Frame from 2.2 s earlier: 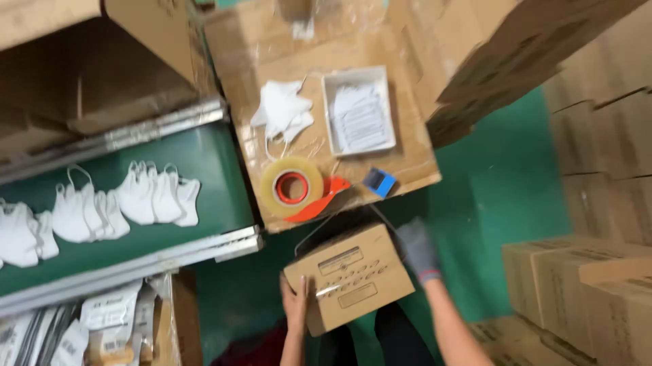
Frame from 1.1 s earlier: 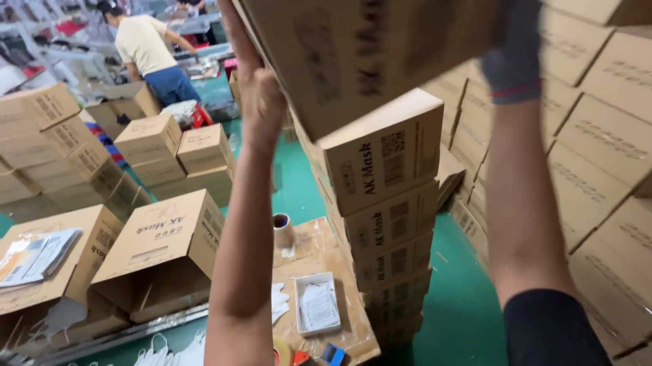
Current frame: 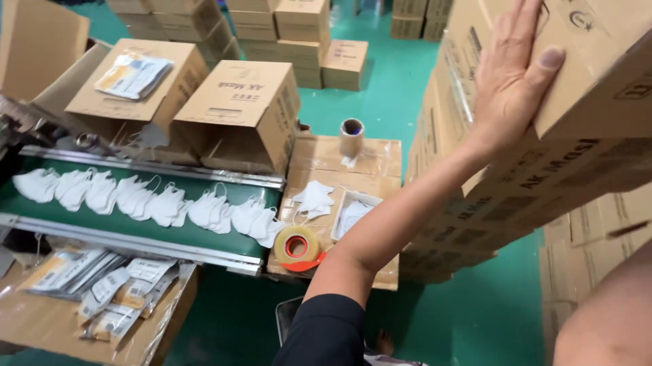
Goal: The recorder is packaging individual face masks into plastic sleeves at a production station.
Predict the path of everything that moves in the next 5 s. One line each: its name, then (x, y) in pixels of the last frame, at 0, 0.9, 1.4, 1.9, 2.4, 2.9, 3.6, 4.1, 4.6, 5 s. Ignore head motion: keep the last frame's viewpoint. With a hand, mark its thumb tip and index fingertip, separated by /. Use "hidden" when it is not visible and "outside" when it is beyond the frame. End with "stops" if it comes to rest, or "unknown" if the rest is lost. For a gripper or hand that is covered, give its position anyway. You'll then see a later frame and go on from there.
stack of white face masks: (255, 221) (255, 221) (255, 221) (257, 201) (245, 190) (227, 190) (169, 186) (171, 199) stops
left hand: (552, 49)/(524, 7) (241, 323)/(250, 301) (164, 273)/(168, 264) (212, 198)/(208, 193) (230, 202)/(230, 203) (191, 190)/(187, 183) (173, 195)/(177, 186) (166, 217)/(172, 186) (178, 212)/(182, 194) (130, 239)/(130, 239)
right hand: (646, 54)/(651, 41) (414, 228)/(416, 219) (290, 192)/(311, 197) (267, 196)/(287, 193) (248, 191)/(256, 189) (234, 193)/(247, 184) (186, 194)/(204, 182) (179, 213)/(193, 186) (173, 212)/(182, 190) (186, 209)/(194, 199)

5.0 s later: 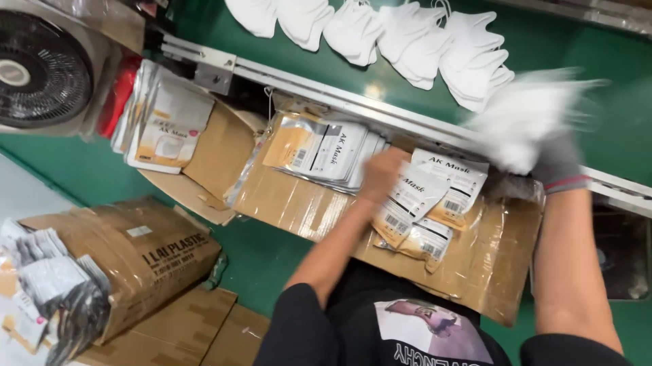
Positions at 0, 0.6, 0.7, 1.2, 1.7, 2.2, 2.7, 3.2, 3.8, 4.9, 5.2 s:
stack of white face masks: (525, 117) (417, 156) (374, 166) (395, 214) hidden hidden hidden hidden hidden hidden hidden
white and orange AK Mask pouch: (311, 147) (309, 156) (307, 164) (349, 178) (395, 145) (370, 214) (371, 187) (421, 182) stops
stack of white face masks: (474, 63) (474, 63) (474, 63) (474, 63) (474, 63) (474, 63) (474, 63) (474, 63) (553, 69) (414, 75) (420, 86)
left hand: (398, 156)/(396, 156) (349, 163)/(348, 156) (359, 173)/(357, 162) (395, 174)/(395, 171) (382, 183)/(405, 174) (362, 170)/(363, 165) (370, 127)/(365, 129) (427, 98)/(419, 86) (486, 73)/(481, 65) (414, 81)/(404, 64) (419, 91)/(398, 41)
right hand: (525, 134)/(538, 115) (420, 165)/(414, 154) (393, 166)/(385, 161) (397, 179)/(406, 168) (388, 161)/(394, 142) (398, 187)/(410, 176) (397, 200)/(397, 192) (605, 90)/(609, 120) (542, 78)/(552, 69) (451, 87)/(454, 58) (427, 100)/(439, 60)

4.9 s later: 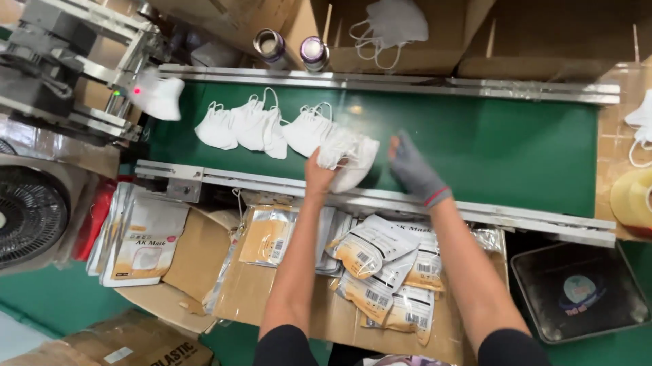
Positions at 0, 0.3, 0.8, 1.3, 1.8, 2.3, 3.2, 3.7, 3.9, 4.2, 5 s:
stack of white face masks: (348, 160) (351, 170) (404, 152) (339, 208) (305, 228) hidden hidden hidden hidden hidden hidden
white and orange AK Mask pouch: (273, 237) (273, 237) (273, 237) (284, 235) (279, 238) (303, 219) (331, 291) (336, 279) (351, 280) (385, 298) (370, 282)
stack of white face masks: (309, 132) (309, 132) (309, 132) (309, 132) (309, 132) (309, 132) (309, 132) (309, 132) (309, 132) (416, 144) (386, 113)
left hand: (351, 164)/(341, 151) (354, 172)/(327, 138) (308, 241)/(306, 244) (316, 234)/(315, 229) (305, 233)/(305, 233) (312, 243)/(327, 227) (318, 261)/(314, 259) (311, 236)/(313, 243) (326, 234)/(323, 234) (375, 268)/(370, 245) (403, 145)/(400, 140)
right hand: (380, 165)/(377, 142) (365, 177)/(366, 144) (375, 181)/(381, 165) (350, 209)/(346, 201) (323, 232)/(339, 214) (333, 227)/(333, 207) (326, 271)/(323, 256) (363, 274)/(370, 272) (375, 270)/(386, 268) (426, 145)/(459, 150) (408, 123)/(412, 117)

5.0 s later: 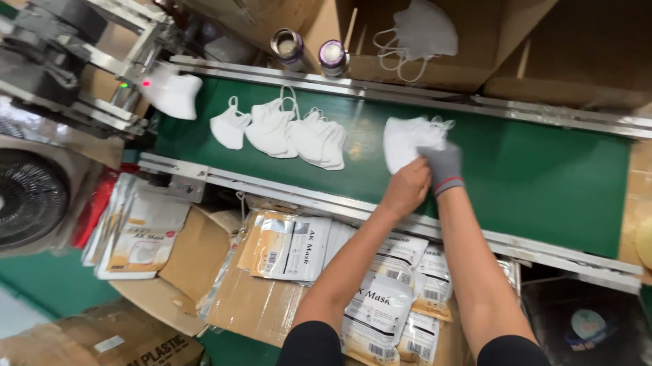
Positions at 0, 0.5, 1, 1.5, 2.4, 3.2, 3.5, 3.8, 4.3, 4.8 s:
stack of white face masks: (413, 142) (380, 131) (315, 113) (322, 166) (349, 212) (350, 290) hidden hidden hidden hidden
white and orange AK Mask pouch: (287, 247) (287, 247) (287, 247) (287, 247) (292, 246) (304, 238) (321, 215) (336, 246) (346, 246) (360, 278)
left hand: (423, 173)/(420, 167) (399, 163)/(394, 150) (335, 142)/(320, 127) (327, 174)/(312, 156) (322, 244)/(322, 243) (336, 253)/(333, 251) (313, 272)/(329, 254) (322, 280)/(309, 269) (318, 270)/(313, 269) (339, 270)/(332, 272)
right hand: (429, 149)/(433, 141) (392, 136)/(393, 127) (343, 138)/(350, 114) (348, 182)/(350, 147) (364, 208)/(367, 191) (347, 258)/(354, 251) (341, 260)/(341, 250) (342, 278)/(334, 263) (336, 263)/(349, 256) (346, 285)/(346, 275)

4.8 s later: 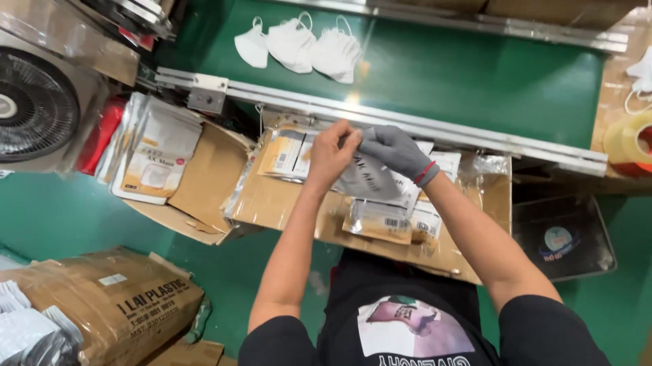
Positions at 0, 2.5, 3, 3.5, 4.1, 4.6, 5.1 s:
white and orange AK Mask pouch: (367, 175) hidden (396, 190) (396, 190) (386, 226) (398, 210) hidden
open AK Mask cardboard carton: hidden outside (646, 246) (610, 268) stops
bunch of filled AK Mask pouches: hidden (443, 168) (443, 168) (422, 185) (415, 212) (413, 201) (425, 197)
left hand: (356, 135)/(349, 141) (463, 136)/(469, 104) (385, 193)/(375, 167) (403, 187)/(385, 157) (388, 238)/(382, 183) (401, 226)/(393, 171) (433, 242)/(432, 205)
right hand: (361, 152)/(359, 152) outside (594, 262)/(605, 262) (479, 185)/(484, 189) (449, 210)/(451, 202) (440, 198)/(446, 201) (417, 187)/(421, 172)

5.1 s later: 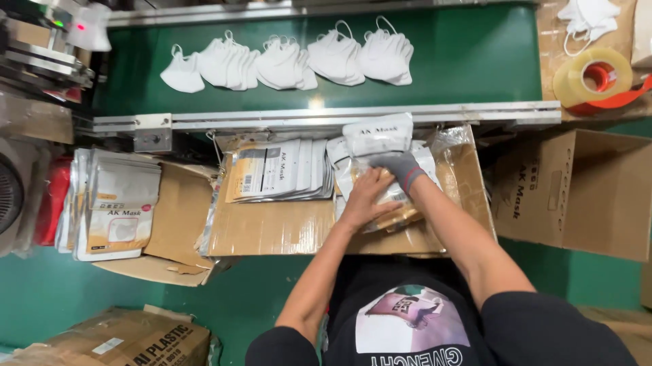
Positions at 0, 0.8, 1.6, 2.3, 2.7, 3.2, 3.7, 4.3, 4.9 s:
bunch of filled AK Mask pouches: (385, 168) outside (523, 214) hidden hidden hidden hidden hidden hidden
stack of white face masks: (386, 57) (386, 57) (386, 57) (437, 47) (380, 53) (325, 63) (384, 41) (321, 69) (328, 85)
left hand: (399, 209)/(390, 174) (345, 137)/(341, 126) unknown
right hand: (374, 160)/(375, 145) outside (538, 190)/(547, 188) (439, 59)/(464, 65) (390, 62)/(402, 55) (329, 76)/(359, 51) (385, 58)/(399, 40) (330, 66)/(331, 48) (342, 103)/(336, 67)

